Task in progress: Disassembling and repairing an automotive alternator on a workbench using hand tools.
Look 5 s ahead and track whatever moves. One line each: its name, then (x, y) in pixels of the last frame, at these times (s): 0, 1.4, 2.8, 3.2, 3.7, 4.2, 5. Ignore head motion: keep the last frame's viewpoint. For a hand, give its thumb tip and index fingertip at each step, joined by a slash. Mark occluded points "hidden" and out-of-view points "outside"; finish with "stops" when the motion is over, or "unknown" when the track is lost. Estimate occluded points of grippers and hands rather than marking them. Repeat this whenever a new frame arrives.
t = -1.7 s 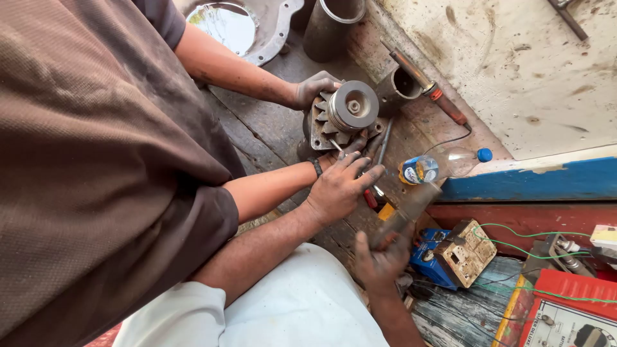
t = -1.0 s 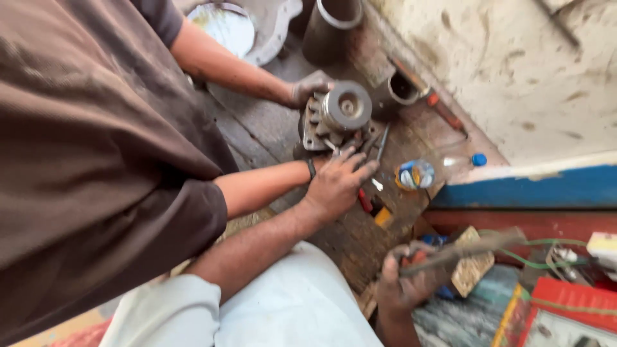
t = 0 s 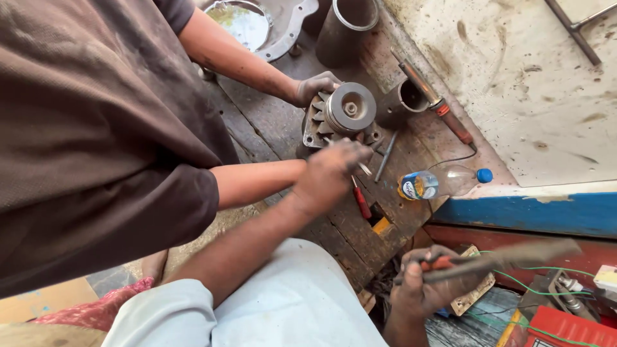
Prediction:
slip-joint pliers with worn orange handles: (487, 260) (332, 207) stops
thin steel punch: (355, 160) (277, 122) (292, 124) (294, 123) (294, 129) (294, 131) (299, 128)
red-handled screwdriver: (358, 192) (359, 186) (404, 92) (363, 94) (364, 86) (355, 80) (362, 99)
left hand: (352, 167)/(369, 150) (284, 122)/(287, 109) (306, 120)/(292, 121) (307, 123)/(297, 134) (305, 124)/(298, 136) (304, 127)/(295, 133) (299, 136)/(291, 126)
right hand: (416, 260)/(489, 264) (350, 208)/(363, 193) (522, 61)/(437, 78) (470, 48)/(420, 87) (455, 28)/(421, 59) (429, 11)/(398, 34) (447, 56)/(414, 71)

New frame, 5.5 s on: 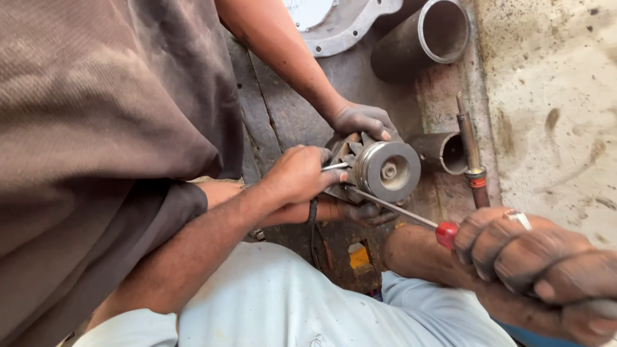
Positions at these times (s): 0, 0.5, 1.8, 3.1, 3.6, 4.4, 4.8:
slip-joint pliers with worn orange handles: (319, 241) (319, 241) (319, 241) (296, 236) (297, 230) (298, 280) outside
thin steel punch: (332, 167) (337, 163) (333, 203) (356, 233) (351, 219) (345, 236) (342, 245)
red-handled screwdriver: (445, 232) (438, 279) outside (294, 289) stops
left hand: (345, 176)/(328, 170) (351, 174)/(333, 168) (349, 216)/(368, 201) (347, 243)/(375, 233) (340, 226)/(346, 215) (340, 219)/(353, 209) (328, 258)/(336, 244)
right hand: outside/(553, 290) (569, 330)/(567, 309) (407, 301)/(408, 298) (299, 243)/(327, 240) (288, 241)/(307, 238) (289, 298)/(300, 277) (298, 319)/outside

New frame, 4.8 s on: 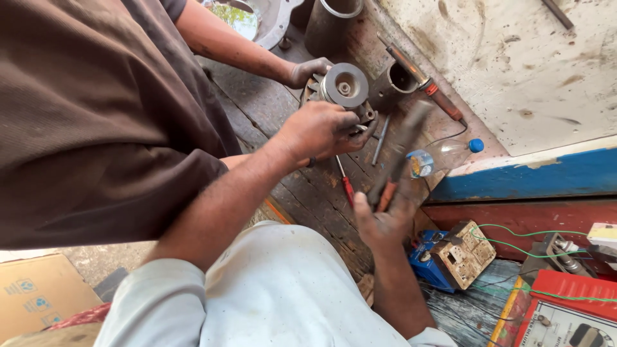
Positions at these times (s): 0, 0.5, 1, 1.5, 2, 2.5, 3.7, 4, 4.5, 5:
slip-joint pliers with worn orange handles: (397, 159) (337, 118) (359, 118) (349, 95) (431, 139) (407, 163) (375, 130) (343, 132) (327, 139) (457, 222)
thin steel punch: (355, 126) (349, 139) (352, 136) (349, 129) (349, 126) (352, 126) (351, 138) (349, 141) (348, 143) (343, 133)
left hand: (353, 140)/(351, 129) (379, 155)/(387, 127) (385, 131)/(384, 124) (377, 125)/(379, 116) (373, 140)/(380, 122) (379, 118)/(380, 112) (381, 131)/(382, 123) (381, 143)/(378, 131) (375, 132)/(374, 133) (374, 131)/(373, 130)
right hand: (364, 194)/(409, 164) (348, 207)/(385, 174) (364, 203)/(419, 181) (358, 203)/(387, 176) (393, 215)/(429, 200) (360, 193)/(371, 188) (360, 204)/(391, 164) (357, 199)/(389, 164) (354, 213)/(391, 181) (419, 246)/(434, 235)

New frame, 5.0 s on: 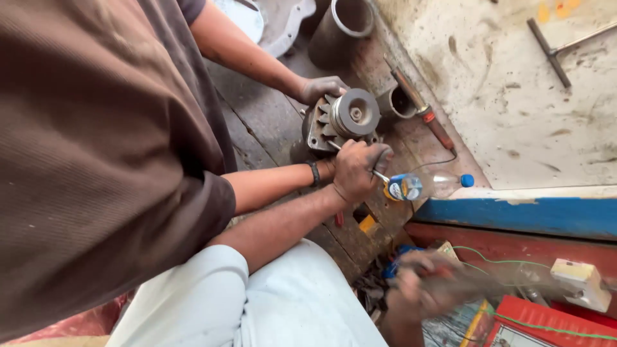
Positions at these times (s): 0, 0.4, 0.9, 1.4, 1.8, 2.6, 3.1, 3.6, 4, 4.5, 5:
slip-joint pliers with worn orange handles: (482, 284) (477, 313) (426, 207) (433, 180) (430, 176) (424, 69) hidden hidden hidden (345, 60) (423, 36)
thin steel punch: (360, 161) (367, 168) (366, 156) (348, 76) (351, 99) (330, 94) (329, 92) (326, 90) (324, 91) (327, 88) (316, 88)
left hand: (391, 164)/(389, 163) (396, 158)/(393, 157) (394, 145)/(389, 144) (358, 80)/(361, 82) (353, 113)/(355, 104) (342, 90)/(341, 83) (339, 89)/(340, 83) (338, 87)/(339, 81) (336, 86)/(337, 76) (337, 92)/(334, 83) (329, 88)/(326, 83)
right hand: (416, 277)/(430, 268) (363, 238)/(380, 237) (380, 232)/(418, 199) (410, 216)/(427, 178) (409, 211)/(426, 175) (436, 132)/(445, 75) (400, 66)/(391, 18) (433, 22)/(420, 7) (383, 44)/(381, 35) (372, 93)/(353, 32) (399, 64)/(397, 24)

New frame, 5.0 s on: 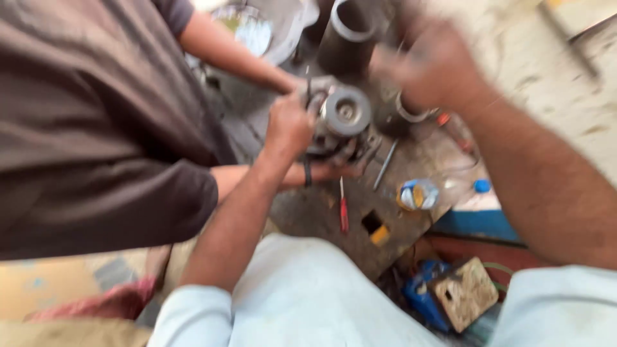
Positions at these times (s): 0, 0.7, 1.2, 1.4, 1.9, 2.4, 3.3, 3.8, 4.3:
slip-joint pliers with worn orange handles: (405, 34) (364, 23) (339, 60) (338, 58) (335, 54) (333, 50) (316, 82) (375, 60) (447, 34)
thin steel punch: (308, 93) (310, 95) (317, 87) (312, 87) (308, 97) (299, 95) (294, 121) (304, 83) (290, 98)
left hand: (321, 94)/(320, 88) (319, 101)/(317, 96) (323, 104)/(321, 94) (319, 105)/(317, 99) (319, 104)/(317, 99) (315, 103)/(311, 101) (309, 118)/(302, 122) (317, 102)/(310, 108) (308, 103)/(306, 104)
right hand: (380, 66)/(377, 24) (360, 63)/outside (404, 79)/(398, 47) (407, 41)/(416, 27) (351, 97)/(344, 47) (347, 84)/(350, 48) (356, 93)/(344, 58) (368, 66)/(354, 37) (430, 70)/(458, 56)

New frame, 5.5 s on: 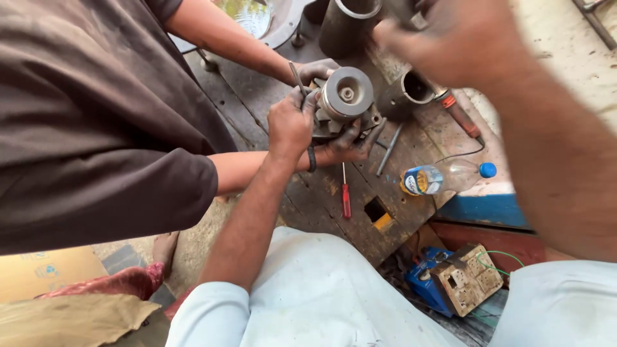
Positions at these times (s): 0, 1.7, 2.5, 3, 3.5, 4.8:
slip-joint pliers with worn orange handles: hidden (369, 6) (397, 121) (431, 127) (467, 138) (408, 132)
thin steel punch: (300, 84) (302, 87) (367, 111) (381, 115) (385, 120) (385, 120)
left hand: (317, 92)/(314, 93) (315, 88)/(316, 86) (363, 120)/(368, 115) (372, 121)/(377, 115) (369, 129)/(375, 122) (365, 131)/(373, 125)

